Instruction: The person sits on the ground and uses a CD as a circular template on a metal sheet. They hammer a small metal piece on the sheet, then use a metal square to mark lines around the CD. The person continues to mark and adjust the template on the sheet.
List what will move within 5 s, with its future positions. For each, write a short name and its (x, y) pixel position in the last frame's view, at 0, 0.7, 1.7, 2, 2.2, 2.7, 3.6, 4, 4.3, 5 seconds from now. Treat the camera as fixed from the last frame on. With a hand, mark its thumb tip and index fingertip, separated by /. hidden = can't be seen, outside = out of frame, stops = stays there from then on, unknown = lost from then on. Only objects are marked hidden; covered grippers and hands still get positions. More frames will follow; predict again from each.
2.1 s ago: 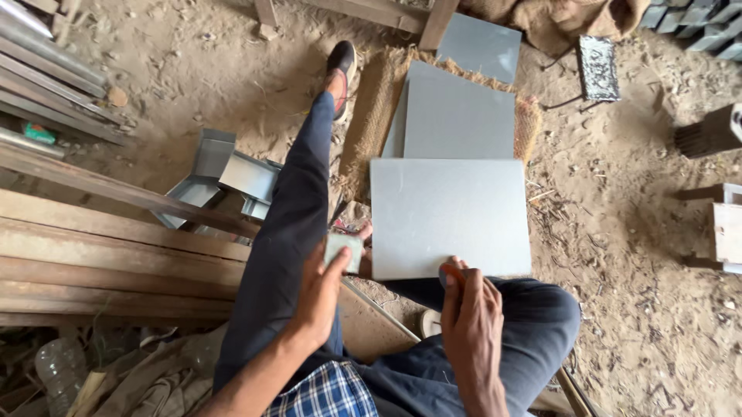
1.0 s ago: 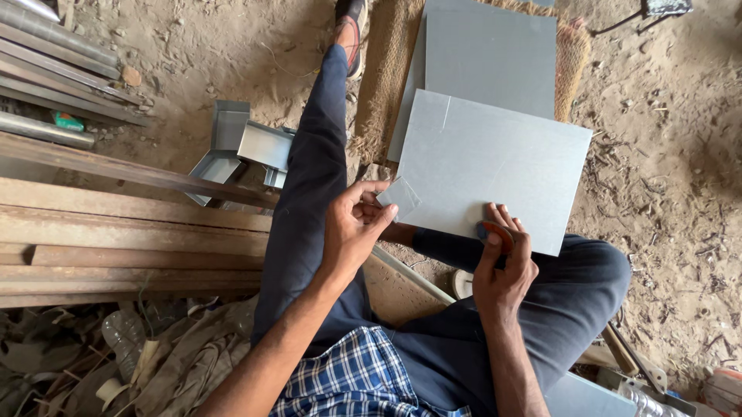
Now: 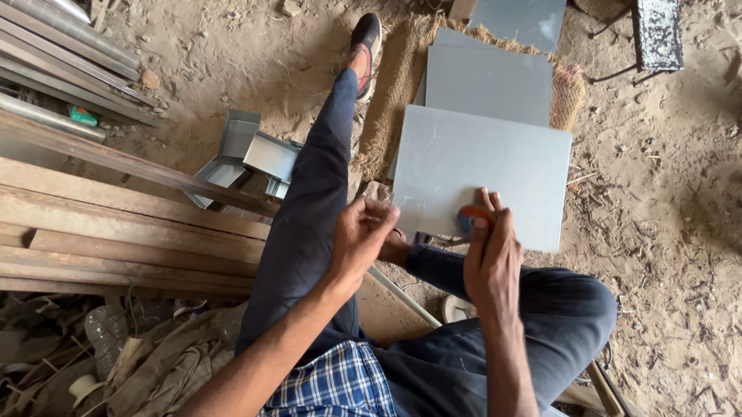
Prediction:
large light grey metal sheet: (481, 177) (475, 164) (477, 163) (476, 162) (476, 161) (477, 162) (474, 157) (481, 155) (484, 165) (487, 200)
small metal square: (405, 217) (408, 213) (411, 213) (409, 212) (409, 212) (399, 207) (383, 206) (383, 206) (387, 207) (396, 210)
orange and blue disc: (474, 221) (484, 205) (486, 205) (484, 203) (483, 202) (485, 203) (481, 200) (486, 200) (477, 205) (471, 224)
left hand: (395, 211)/(388, 215) (398, 203)/(390, 200) (402, 214)/(394, 205) (398, 212)/(392, 205) (400, 212)/(392, 204) (393, 209)/(380, 193) (347, 196)/(358, 195) (407, 211)/(411, 218) (408, 212)/(401, 205) (335, 112)/(331, 113)
right hand: (483, 217)/(483, 207) (491, 199)/(492, 202) (491, 197)/(491, 202) (491, 197)/(488, 200) (489, 197)/(489, 201) (491, 197)/(490, 200) (489, 197)/(489, 197) (487, 194)/(486, 192) (481, 195)/(485, 194) (484, 197)/(489, 206)

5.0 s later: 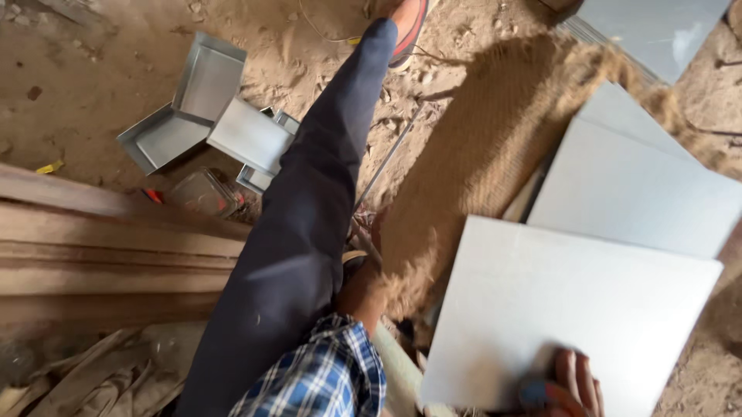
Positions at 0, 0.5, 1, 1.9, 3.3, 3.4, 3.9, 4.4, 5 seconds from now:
large light grey metal sheet: (562, 330) (610, 332) stops
small metal square: (448, 335) (452, 333) hidden outside outside outside outside outside hidden
orange and blue disc: (550, 397) outside outside outside outside outside outside outside outside
left hand: (377, 75)/(371, 72) (426, 257)/(425, 257) (428, 367)/(425, 351) (463, 273)/(438, 270) (471, 275)/(447, 270) (453, 270)/(429, 273) (421, 274)/(415, 269) (438, 294)/(425, 285) (434, 409)/(431, 385)
right hand: (594, 386)/(580, 372) outside/(623, 416) outside outside outside outside outside outside outside

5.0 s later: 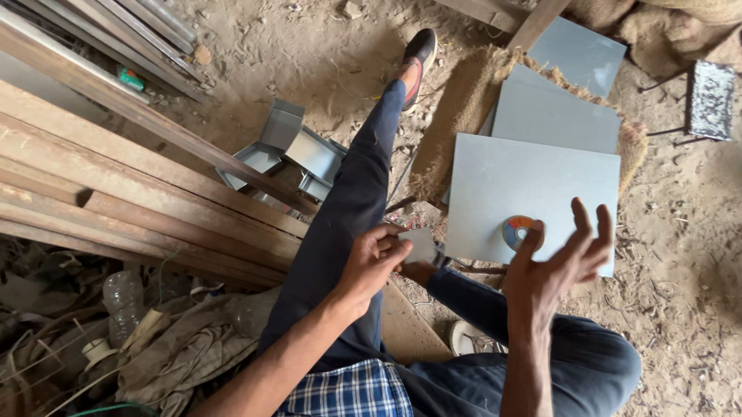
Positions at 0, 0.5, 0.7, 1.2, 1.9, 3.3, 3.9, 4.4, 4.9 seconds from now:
large light grey metal sheet: (533, 204) (533, 204) (533, 204) (527, 210) (526, 212) (495, 209) (497, 210) (490, 206) (490, 206)
small metal square: (417, 246) (575, 204) (581, 211) (566, 210) (563, 220) (553, 228) (553, 226) (553, 227) (560, 234)
left hand: (415, 248)/(413, 239) (385, 130)/(379, 123) (379, 131)/(359, 120) (359, 111)/(355, 115) (431, 309)/(433, 309) (425, 292)/(430, 289) (443, 303)/(432, 316) (447, 323)/(445, 319) (449, 328)/(440, 331)
right hand: (540, 216)/(572, 204) (578, 198)/(575, 207) (584, 194)/(578, 210) (571, 203)/(566, 214) (567, 220)/(567, 223) (548, 222)/(555, 226) (553, 219)/(556, 223) (549, 224)/(554, 226) (556, 233)/(556, 231)

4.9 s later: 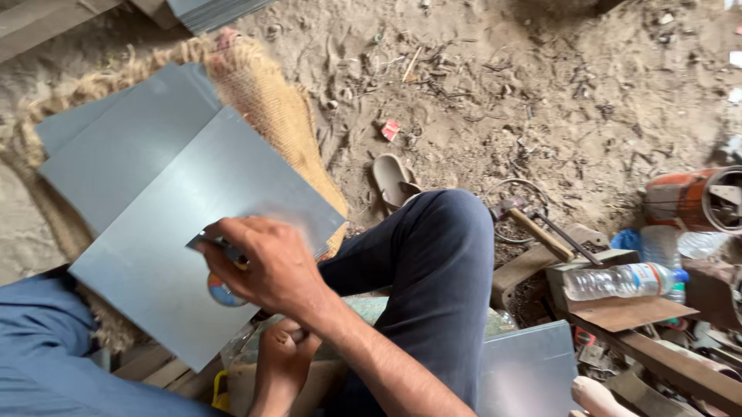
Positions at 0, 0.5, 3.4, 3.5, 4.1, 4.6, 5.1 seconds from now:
large light grey metal sheet: (209, 235) (209, 235) (209, 235) (209, 235) (209, 235) (209, 235) (208, 267)
orange and blue disc: (230, 286) (230, 286) (230, 286) (230, 286) (230, 286) (230, 286) (196, 334)
thin bent rusty nail: hidden hidden (434, 85) (417, 84) hidden hidden hidden
left hand: (322, 332)/(318, 342) (332, 325)/(327, 325) unknown
right hand: (198, 255)/(208, 245) (197, 266)/(202, 249) (427, 89)/(428, 91) (418, 86)/(419, 87) (303, 217)/(309, 224) (335, 307)/(339, 299) (342, 288)/(350, 282)

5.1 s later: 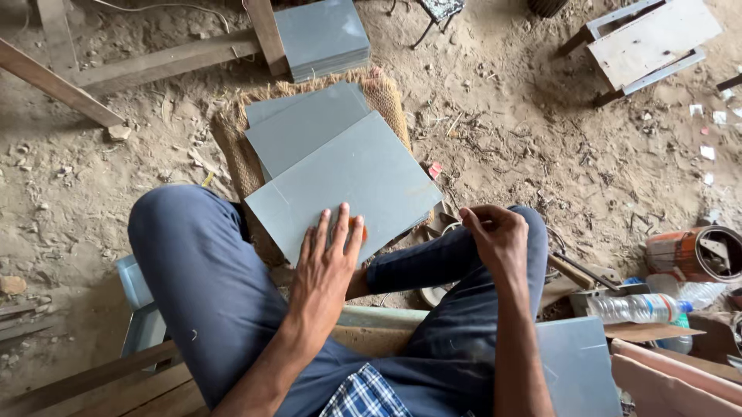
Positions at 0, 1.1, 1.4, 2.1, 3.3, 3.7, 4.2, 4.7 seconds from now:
large light grey metal sheet: (343, 199) (342, 159) (342, 162) (351, 199) (351, 193) stops
orange and blue disc: (351, 233) (362, 200) (358, 203) (357, 237) (361, 229) stops
thin bent rusty nail: hidden hidden (430, 186) (393, 187) (407, 200) (407, 200) (386, 191) (361, 176)
wooden-handled hammer: (568, 270) (568, 270) (568, 270) (568, 270) (568, 270) (568, 270) (574, 250) (557, 258)
left hand: (338, 254)/(358, 213) (350, 226)/(391, 188) (349, 235)/(389, 194) (346, 264)/(369, 222) (399, 234)/(406, 193) (372, 234)/(369, 214) (360, 213)/(357, 194) (343, 208)/(337, 200)
right hand: (469, 212)/(471, 213) (448, 189)/(446, 194) (436, 197)/(438, 198) (408, 193)/(411, 187) (624, 377)/(639, 353) (588, 396)/(603, 378) (566, 247)/(573, 246) (557, 264)/(565, 265)

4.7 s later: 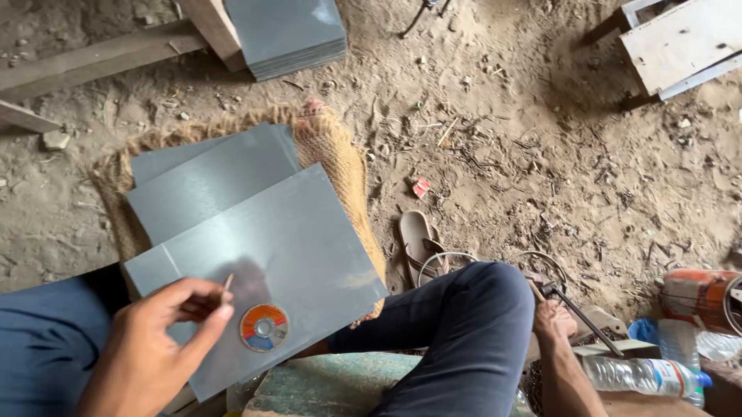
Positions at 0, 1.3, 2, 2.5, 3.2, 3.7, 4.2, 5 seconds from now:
thin bent rusty nail: (227, 285) (243, 270) (260, 259) (272, 251) stops
wooden-handled hammer: (540, 295) (283, 286) (279, 286) (303, 286) (308, 260) (307, 260) (312, 261) (278, 266)
left hand: (225, 308)/(221, 293) (265, 316)/(247, 270) (278, 312)/(253, 265) (285, 317)/(256, 267) (287, 316)/(247, 264) (281, 312)/(236, 264) (280, 312)/(240, 267) (274, 308)/(234, 265)
right hand: (537, 308)/(547, 307) (283, 342)/(293, 286) (284, 338)/(277, 286) (298, 337)/(297, 288) (318, 319)/(318, 276) (317, 319)/(313, 277) (304, 330)/(328, 274) (294, 319)/(292, 275)

